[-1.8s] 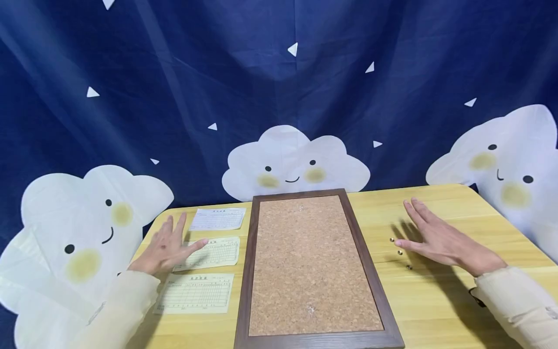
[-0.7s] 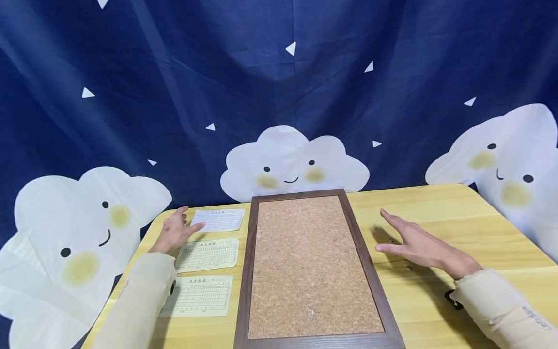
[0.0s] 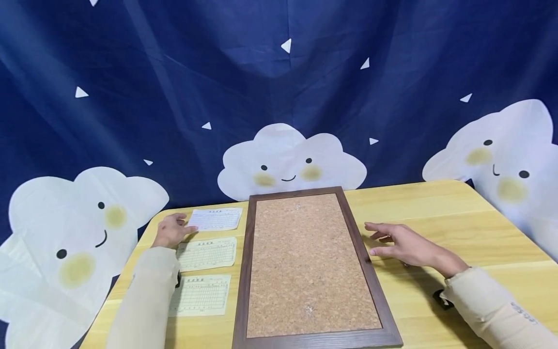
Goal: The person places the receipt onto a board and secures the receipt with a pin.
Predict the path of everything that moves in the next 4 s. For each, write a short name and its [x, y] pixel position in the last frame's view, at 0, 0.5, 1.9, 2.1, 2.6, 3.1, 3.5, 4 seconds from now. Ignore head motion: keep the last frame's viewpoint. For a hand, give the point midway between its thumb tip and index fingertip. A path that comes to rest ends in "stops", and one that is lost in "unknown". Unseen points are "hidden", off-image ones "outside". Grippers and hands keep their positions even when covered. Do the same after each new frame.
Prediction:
white paper receipt: [214, 219] [216, 220] [215, 218] [216, 218] [215, 211] [215, 208] [216, 207] [219, 205]
left hand: [187, 224] [191, 225] [191, 225] [191, 224] [190, 217] [189, 213] [190, 213] [193, 212]
right hand: [366, 239] [361, 245] stops

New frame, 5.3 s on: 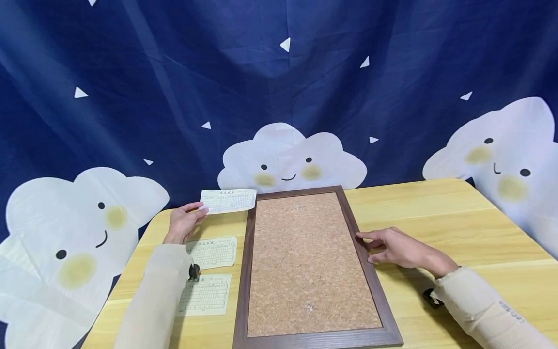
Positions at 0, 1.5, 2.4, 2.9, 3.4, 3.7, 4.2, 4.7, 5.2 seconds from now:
white paper receipt: [228, 202] [235, 196] [239, 193] [242, 192] [246, 191] [247, 190] [249, 189] [252, 188] [256, 187]
left hand: [202, 207] [209, 202] [214, 200] [217, 198] [220, 198] [221, 197] [223, 196] [226, 195] [229, 194]
right hand: [361, 249] [338, 221] [324, 209] [314, 205] [299, 198] [292, 196] [283, 192] [280, 188] [280, 186]

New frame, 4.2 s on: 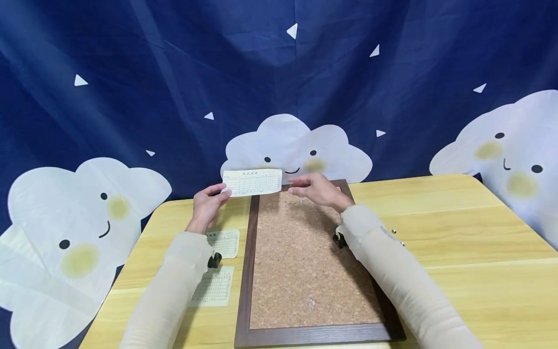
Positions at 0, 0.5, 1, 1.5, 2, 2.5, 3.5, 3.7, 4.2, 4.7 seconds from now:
white paper receipt: [252, 182] [256, 181] [259, 180] [261, 180] [264, 178] [267, 177] [279, 175] [281, 175] [286, 173] [292, 174]
left hand: [226, 189] [229, 188] [232, 188] [234, 187] [236, 185] [240, 183] [252, 181] [254, 180] [259, 179] [264, 179]
right hand: [287, 186] [284, 182] [283, 180] [285, 180] [289, 178] [293, 176] [305, 175] [307, 174] [313, 173] [318, 173]

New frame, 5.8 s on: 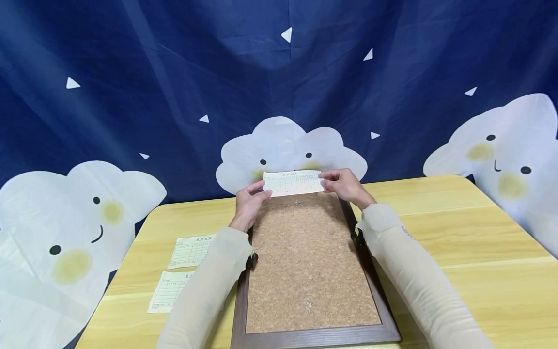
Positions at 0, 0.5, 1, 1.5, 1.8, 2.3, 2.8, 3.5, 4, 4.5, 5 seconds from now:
white paper receipt: [293, 183] [294, 186] [295, 188] [296, 192] [296, 194] [297, 198] [298, 200] stops
left hand: [266, 187] [267, 190] [269, 192] [270, 194] [271, 196] [271, 199] [272, 203] [269, 211] [272, 207] stops
right hand: [320, 181] [319, 183] [321, 186] [321, 188] [321, 191] [321, 193] [322, 199] [323, 202] [322, 202] [322, 202] [318, 202]

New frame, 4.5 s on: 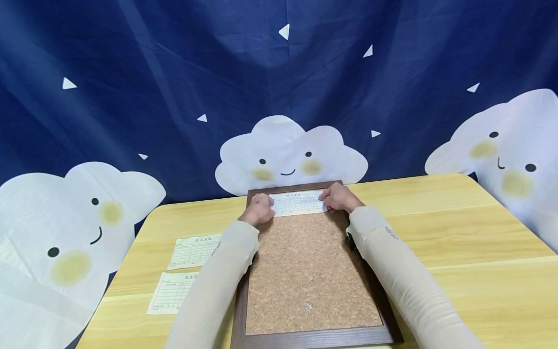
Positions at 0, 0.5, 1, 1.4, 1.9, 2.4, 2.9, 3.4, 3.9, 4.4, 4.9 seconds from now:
right hand: [322, 202] [318, 202] [318, 201] [319, 202] [322, 202] [330, 195] [344, 189] [356, 192] [372, 196] [383, 207] [386, 221]

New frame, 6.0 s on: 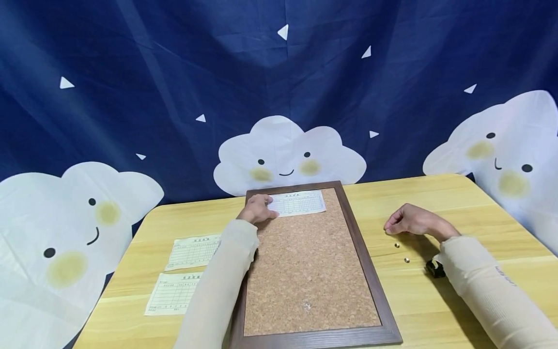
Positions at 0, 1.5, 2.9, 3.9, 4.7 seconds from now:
small metal pin: [385, 230] [368, 211] [355, 201] [340, 191] [334, 189]
right hand: [386, 233] [370, 213] [355, 203] [342, 194] [336, 188]

